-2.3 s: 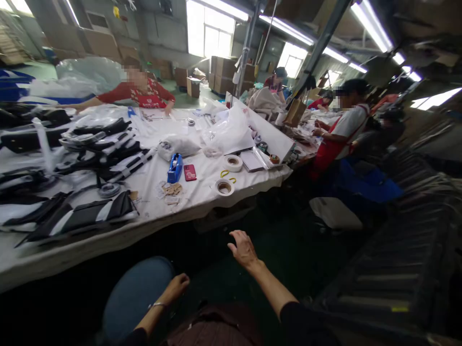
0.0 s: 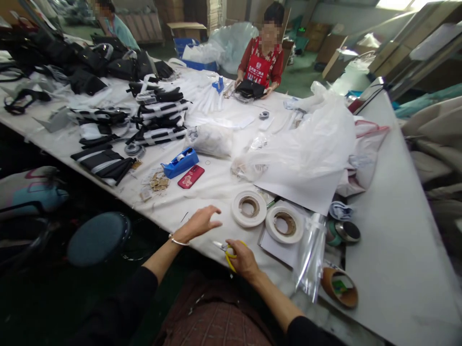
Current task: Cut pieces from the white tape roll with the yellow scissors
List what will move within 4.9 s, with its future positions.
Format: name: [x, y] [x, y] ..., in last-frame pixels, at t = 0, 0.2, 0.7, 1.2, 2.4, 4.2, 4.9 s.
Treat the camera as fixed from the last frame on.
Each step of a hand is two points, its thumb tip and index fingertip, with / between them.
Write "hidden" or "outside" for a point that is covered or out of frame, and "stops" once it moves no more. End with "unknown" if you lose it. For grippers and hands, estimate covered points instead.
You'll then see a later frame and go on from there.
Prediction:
white tape roll: [248, 209] [248, 209] [237, 217] [215, 240] [208, 236] stops
yellow scissors: [227, 252] [265, 218] [252, 205] [231, 223] [221, 217] [183, 240] [185, 239]
left hand: [217, 224]/[219, 217] [229, 206]/[222, 202] [228, 217]/[224, 208] [202, 213]/[209, 204] [196, 249]/[188, 238] [194, 246]/[196, 250] [199, 248]/[195, 245]
right hand: [231, 254]/[227, 241] [258, 218]/[265, 208] [249, 210]/[251, 202] [225, 226]/[230, 215] [213, 221]/[221, 213] [170, 249]/[190, 251] [174, 244]/[185, 252]

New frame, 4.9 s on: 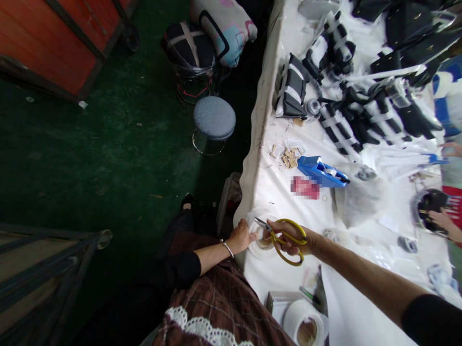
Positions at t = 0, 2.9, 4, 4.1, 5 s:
white tape roll: [262, 234] [267, 239] [268, 237] [267, 237] [267, 243]
yellow scissors: [280, 236] [281, 230] [276, 235] [278, 238] [269, 233]
right hand: [267, 221]/[266, 239] [268, 227]/[272, 237] [266, 237]/[270, 246] [270, 239]/[272, 248] [256, 234]/[261, 237]

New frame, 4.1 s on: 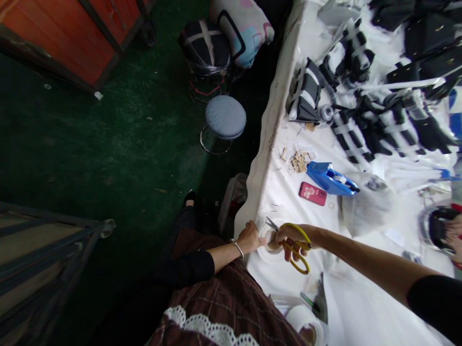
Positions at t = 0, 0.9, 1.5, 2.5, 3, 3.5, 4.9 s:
yellow scissors: [287, 240] [277, 235] [292, 235] [292, 234] [290, 234] hidden hidden
left hand: [266, 243]/[256, 228] [266, 243]/[261, 228] [266, 227]/[258, 227] [265, 243]/[259, 226] stops
right hand: [278, 240]/[280, 249] [263, 234]/[269, 238] [282, 236]/[282, 246] [280, 237]/[283, 244] [278, 233]/[277, 240] unknown

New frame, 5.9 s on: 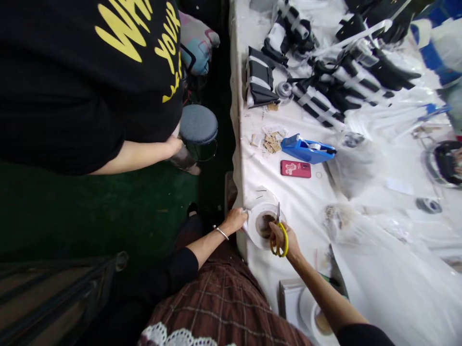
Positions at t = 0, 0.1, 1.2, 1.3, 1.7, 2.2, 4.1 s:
yellow scissors: [279, 232] [280, 232] [261, 225] [259, 223] [257, 222] [269, 232] [260, 232]
right hand: [268, 223]/[271, 229] [270, 222]/[273, 228] [249, 220]/[251, 233] [247, 217]/[248, 230] [241, 214]/[247, 227] [252, 226]/[257, 240] [242, 232]/[247, 240]

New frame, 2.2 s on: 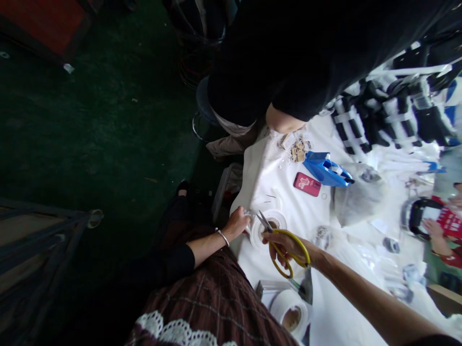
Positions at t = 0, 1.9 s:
yellow scissors: [280, 244] [265, 238]
right hand: [264, 234]/[263, 246] [247, 233]/[249, 241]

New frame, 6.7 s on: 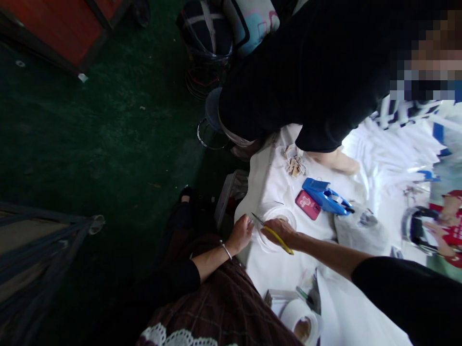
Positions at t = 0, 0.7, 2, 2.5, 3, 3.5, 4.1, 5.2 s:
white tape roll: [278, 228] [275, 229] [294, 234] [280, 227] [281, 227] [278, 228] [275, 227] [274, 226]
yellow scissors: [271, 234] [280, 233] hidden [288, 247] [284, 244] [292, 249] [283, 236] [296, 241]
left hand: [253, 224]/[251, 226] [255, 225]/[251, 216] [277, 267]/[271, 286] [265, 223]/[253, 225] [269, 222]/[263, 220] [261, 222]/[258, 221] [251, 215]/[250, 212] [243, 212]/[237, 213]
right hand: [260, 230]/[266, 233] [266, 220]/[272, 236] unknown

